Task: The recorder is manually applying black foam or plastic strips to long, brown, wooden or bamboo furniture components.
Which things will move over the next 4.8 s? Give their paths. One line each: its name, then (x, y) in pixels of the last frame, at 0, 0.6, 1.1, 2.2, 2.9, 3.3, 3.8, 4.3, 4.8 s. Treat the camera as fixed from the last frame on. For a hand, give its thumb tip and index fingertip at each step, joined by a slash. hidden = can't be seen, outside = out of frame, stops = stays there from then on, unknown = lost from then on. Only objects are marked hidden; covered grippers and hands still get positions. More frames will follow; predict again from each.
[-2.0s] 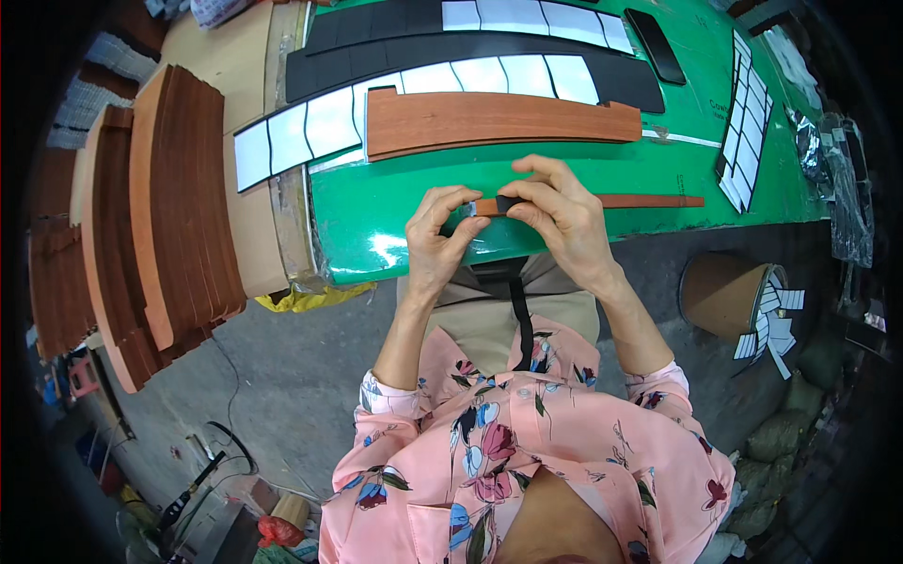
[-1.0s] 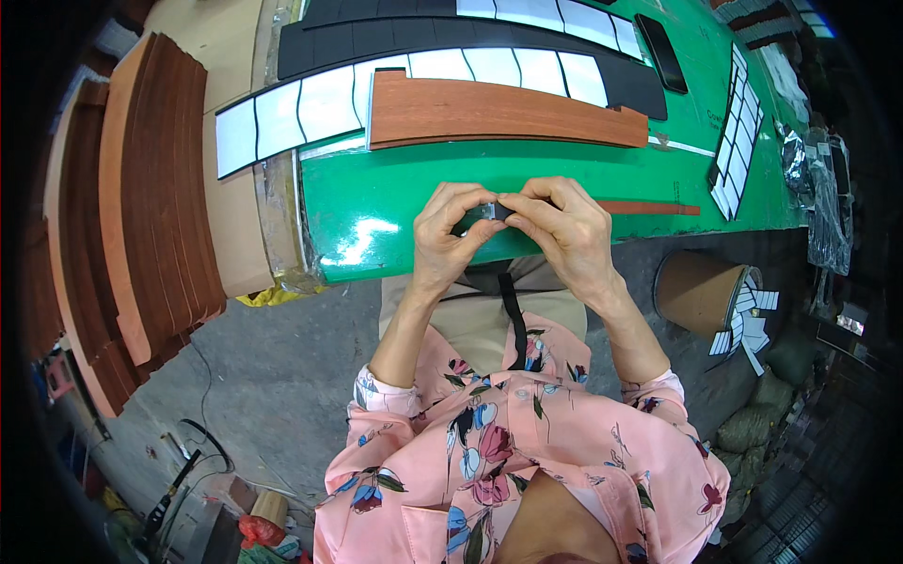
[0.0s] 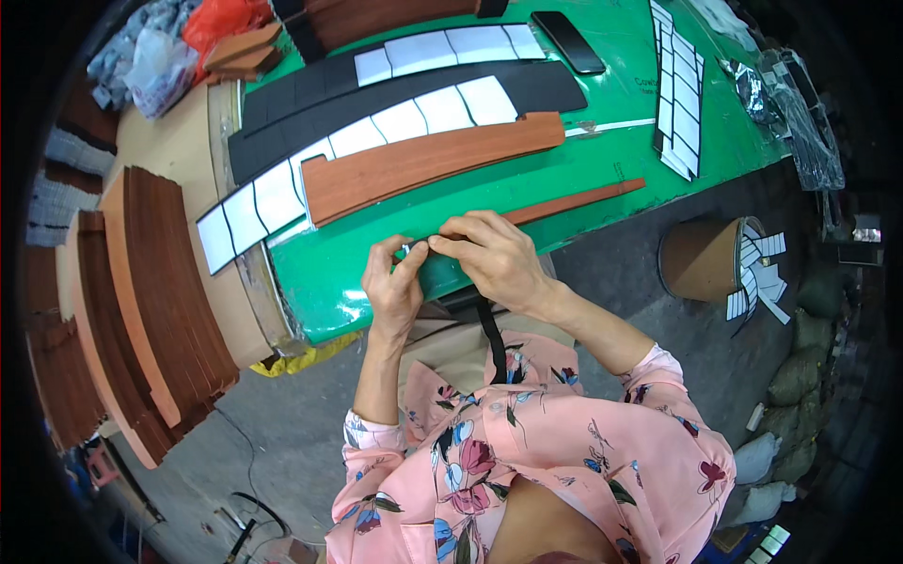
curved brown wooden slat: (531, 213) (479, 224) stops
black foam pad sheet with white backing: (381, 63) (381, 63) (381, 63) (384, 75) (398, 62) (393, 83) (397, 70) (389, 76) (391, 79)
small black foam pad: (420, 247) (348, 257) stops
left hand: (417, 256)/(423, 245) (421, 257)/(426, 238) (463, 247)/(468, 233) (468, 244)/(472, 234) (465, 243)/(470, 233) (465, 245)/(469, 231) (468, 248)/(470, 234) (361, 155)/(353, 115) (342, 131)/(327, 110)
right hand: (455, 257)/(438, 243) (489, 91)/(482, 89) (386, 59)/(377, 55) (370, 57)/(376, 53) (387, 36)/(389, 39) (372, 65)/(374, 62) (382, 39)/(385, 44) (369, 52)/(372, 53) (421, 17)/(414, 24)

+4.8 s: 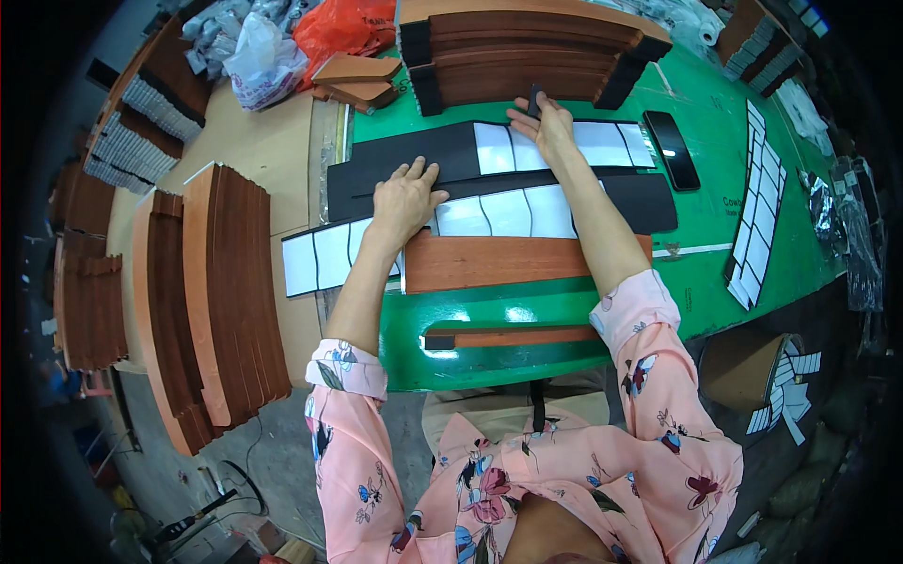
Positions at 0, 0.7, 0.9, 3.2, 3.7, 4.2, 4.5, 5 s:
curved brown wooden slat: (550, 336) (550, 336) (550, 336) (533, 322) stops
small black foam pad: (535, 102) (620, 328) (628, 371) (649, 323) stops
left hand: (445, 195)/(434, 168) (614, 355)/(614, 318) (616, 383)/(620, 363) (636, 333)/(636, 319) unknown
right hand: (540, 94)/(532, 98) (614, 339)/(611, 309) (621, 388)/(624, 359) (659, 329)/(660, 316) unknown

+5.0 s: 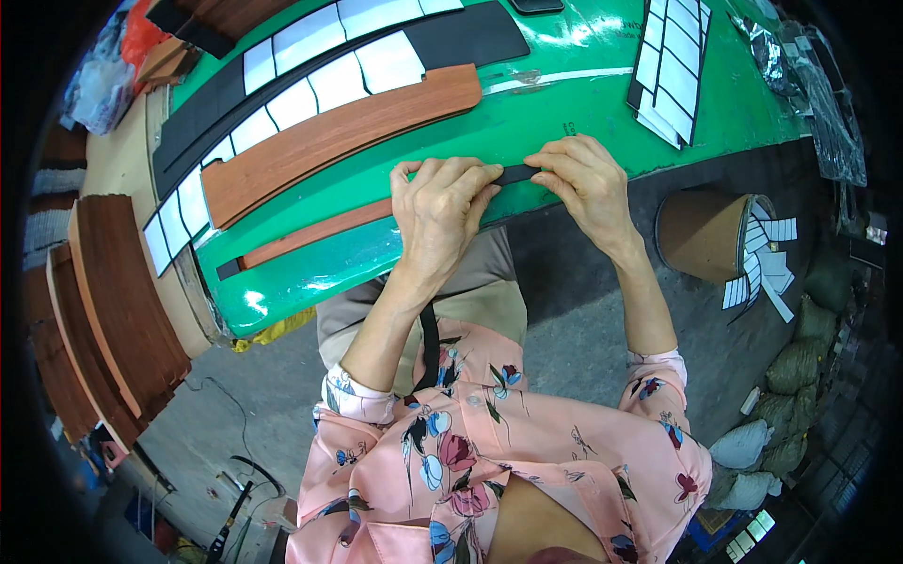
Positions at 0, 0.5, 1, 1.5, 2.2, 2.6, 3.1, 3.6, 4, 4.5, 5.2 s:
curved brown wooden slat: (372, 213) (372, 210) (374, 209) (371, 214) (372, 210) (367, 185) (331, 117) (323, 121) stops
curved brown wooden slat: (63, 352) (63, 352) (63, 352) (63, 352) (63, 352) (63, 352) (63, 352) (80, 361) (69, 326) (363, 191) (385, 190)
small black foam pad: (229, 269) (229, 269) (229, 269) (229, 269) (238, 267) (213, 243) hidden hidden hidden hidden hidden
small black foam pad: (516, 173) (515, 172) (517, 172) (520, 175) (516, 175) (517, 123) hidden hidden hidden hidden hidden
left hand: (494, 187)/(495, 172) (494, 188)/(495, 171) (498, 187)/(502, 171) (503, 194)/(522, 174) (247, 277)/(239, 253) (232, 251)/(224, 239) (205, 205)/(193, 193) (88, 360)/(71, 365) (114, 359)/(90, 340) (295, 257)/(241, 241) (198, 215)/(192, 199)
right hand: (536, 179)/(537, 160) (535, 179)/(532, 159) (527, 174)/(523, 152) (538, 158)/(517, 143) (551, 161)/(537, 157) (550, 129)/(547, 116) (522, 68)/(522, 58) (532, 85)/(524, 73) (355, 175)/(338, 155) (395, 197)/(382, 162) (288, 80)/(289, 78)

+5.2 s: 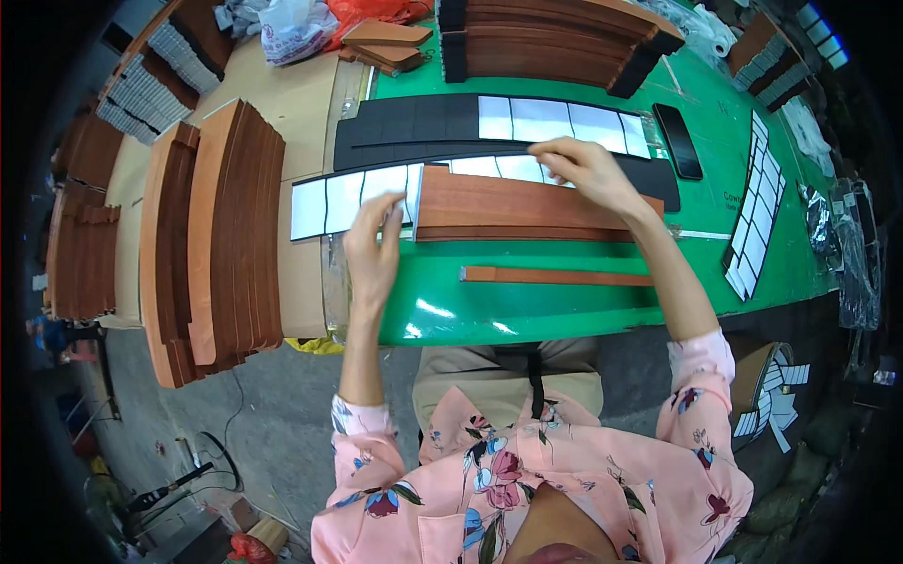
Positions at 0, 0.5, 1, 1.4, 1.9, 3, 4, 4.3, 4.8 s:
curved brown wooden slat: (581, 278) (581, 278) (581, 278) (581, 278) (581, 278) (581, 278) (542, 280) stops
black foam pad sheet with white backing: (511, 118) (511, 118) (494, 120) (491, 122) (498, 118) (520, 123) stops
small black foam pad: hidden (461, 120) (463, 120) (463, 121) (466, 116) (528, 354) (666, 287) (649, 288) (643, 288)
left hand: (402, 217)/(404, 199) (436, 149)/(450, 140) (437, 150)/(449, 141) (438, 154)/(450, 138) (434, 151)/(447, 133) (509, 353)/(494, 315) (626, 297)/(629, 277) stops
right hand: (544, 161)/(534, 155) (485, 140)/(485, 144) (477, 142)/(466, 140) (472, 133)/(474, 123) (492, 124)/(490, 117) (543, 358)/(545, 346) (666, 298)/(666, 282) (657, 298)/(661, 283) (654, 297)/(654, 283)

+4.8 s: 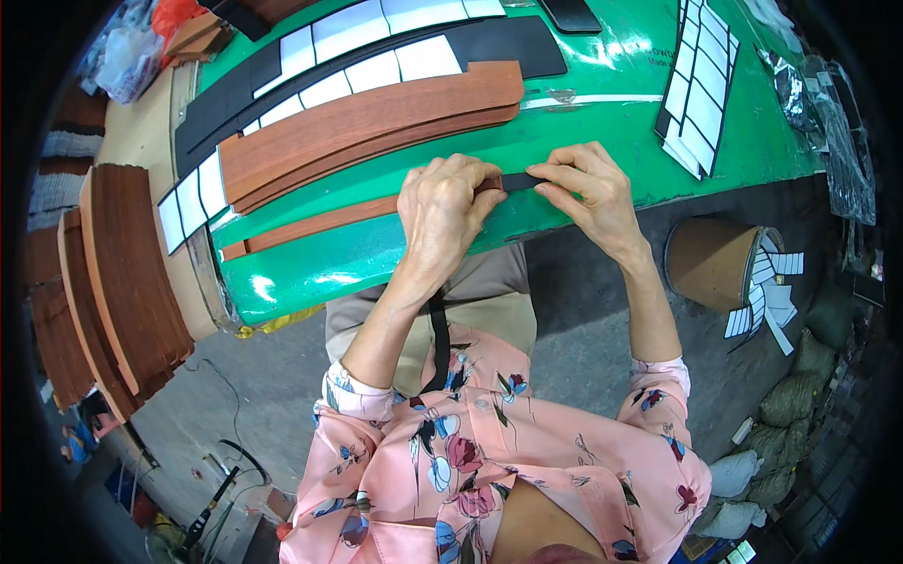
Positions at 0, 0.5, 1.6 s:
left hand: (499, 198)/(494, 179) (501, 196)/(494, 174) (481, 206)/(509, 183)

